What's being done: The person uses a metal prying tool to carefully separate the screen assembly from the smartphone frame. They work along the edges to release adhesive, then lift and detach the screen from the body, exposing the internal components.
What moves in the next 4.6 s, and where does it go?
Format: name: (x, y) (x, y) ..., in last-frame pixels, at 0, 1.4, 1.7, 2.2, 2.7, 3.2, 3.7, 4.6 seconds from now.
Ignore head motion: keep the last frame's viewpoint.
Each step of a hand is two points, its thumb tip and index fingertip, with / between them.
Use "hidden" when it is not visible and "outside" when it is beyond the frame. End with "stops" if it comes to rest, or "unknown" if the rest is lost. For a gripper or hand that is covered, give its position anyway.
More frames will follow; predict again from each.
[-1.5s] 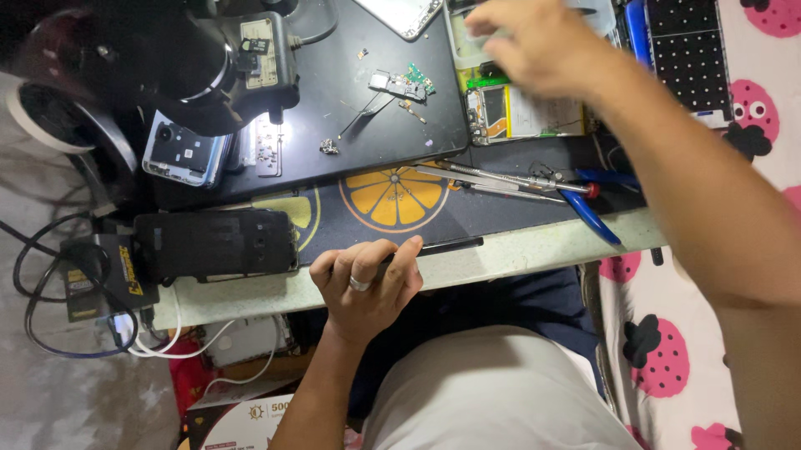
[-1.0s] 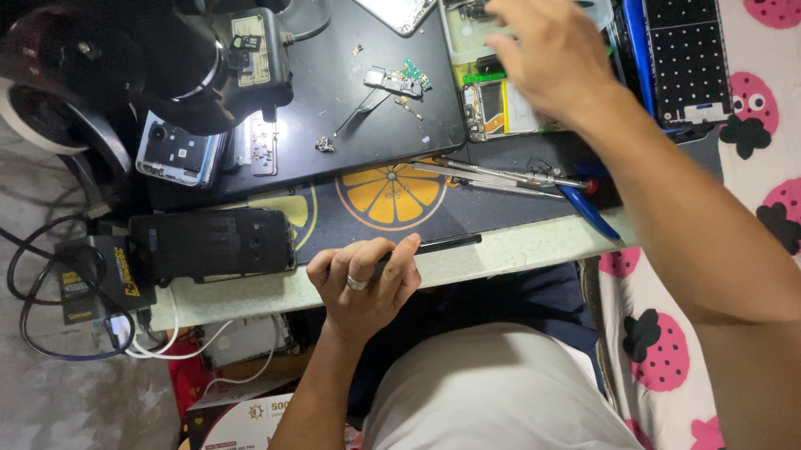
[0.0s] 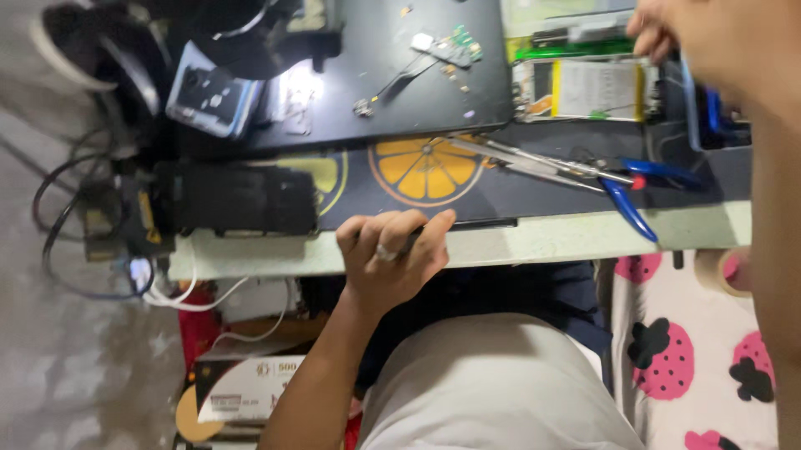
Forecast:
black smartphone with exposed battery: (438, 226) (368, 207) (361, 206) (415, 221) (441, 215) stops
left hand: (431, 225)/(447, 215) (368, 214)/(350, 197) (355, 214)/(338, 199) (433, 225)/(422, 209) (457, 219)/(451, 205) (461, 222)/(448, 209) (463, 225)/(450, 215) (464, 228)/(452, 218)
right hand: (647, 1)/(642, 11) (431, 243)/(427, 232) (431, 244)/(426, 232) unknown

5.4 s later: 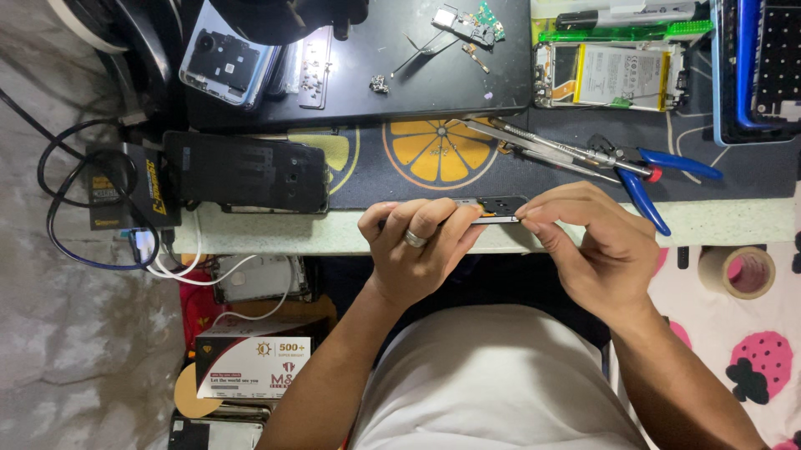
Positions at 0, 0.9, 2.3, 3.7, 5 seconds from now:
left hand: (485, 222)/(472, 210) (485, 221)/(471, 209) (513, 214)/(505, 197) (512, 224)/(505, 204) (504, 222)/(504, 201)
right hand: (528, 218)/(533, 213) (526, 230)/(515, 216) (565, 196)/(562, 194) (551, 221)/(553, 218) (531, 232)/(519, 214)

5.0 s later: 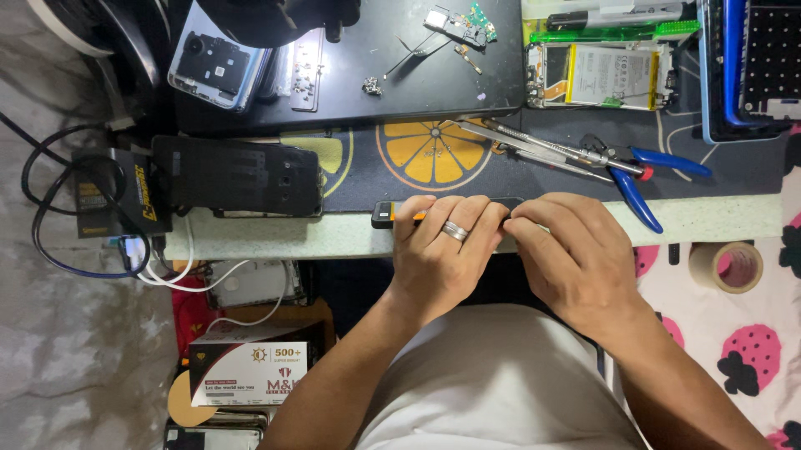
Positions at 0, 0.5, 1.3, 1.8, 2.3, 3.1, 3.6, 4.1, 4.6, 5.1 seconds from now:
black smartphone with exposed battery: (456, 214) (457, 214) (496, 227) (499, 259) (461, 230) (507, 185) (504, 190) (416, 188) (421, 202) (418, 211)
left hand: (498, 224)/(498, 203) (495, 225)/(499, 207) (503, 210)/(493, 190) (512, 229)/(500, 210) (422, 197)/(434, 182) (409, 165)/(450, 149) (449, 176)/(460, 159) (366, 165)/(374, 155) (377, 179)/(385, 160) (382, 179)/(392, 154)
right hand: (525, 233)/(513, 217) (525, 235)/(514, 218) (502, 181)/(507, 173) (469, 171)/(473, 168) (495, 176)/(497, 165) (525, 218)/(542, 155) (523, 225)/(534, 159) (501, 184)/(506, 171) (551, 126)/(557, 129) (694, 11)/(700, 9)

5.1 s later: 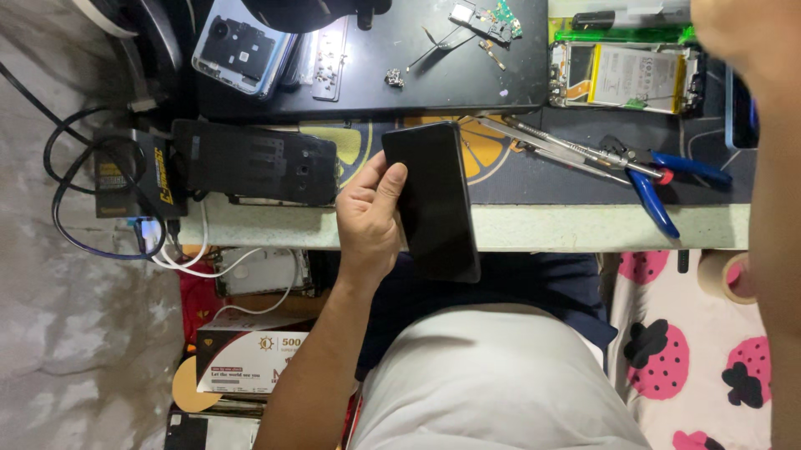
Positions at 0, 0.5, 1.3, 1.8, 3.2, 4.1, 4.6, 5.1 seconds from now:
black smartphone with exposed battery: (433, 202) (417, 205) (426, 214) (424, 220) (510, 266) (505, 257) (507, 250) (508, 249)
metal prying tool with knurled handle: (572, 146) (572, 146) (566, 148) (617, 122) (653, 271) (642, 281) (639, 265) (606, 216)
left hand: (399, 168)/(409, 145) (381, 165)/(397, 147) (390, 170)/(426, 156) (385, 189)/(435, 171) (492, 205)/(502, 200) (503, 211)/(497, 189) (511, 208)/(499, 185) (512, 210)/(499, 187)
right hand: (715, 17)/(720, 14) (596, 152)/(591, 142) (565, 154)/(570, 148) (603, 138)/(619, 128) (584, 239)/(576, 226) (569, 242)/(567, 232) (577, 229)/(572, 217) (581, 204)/(561, 202)

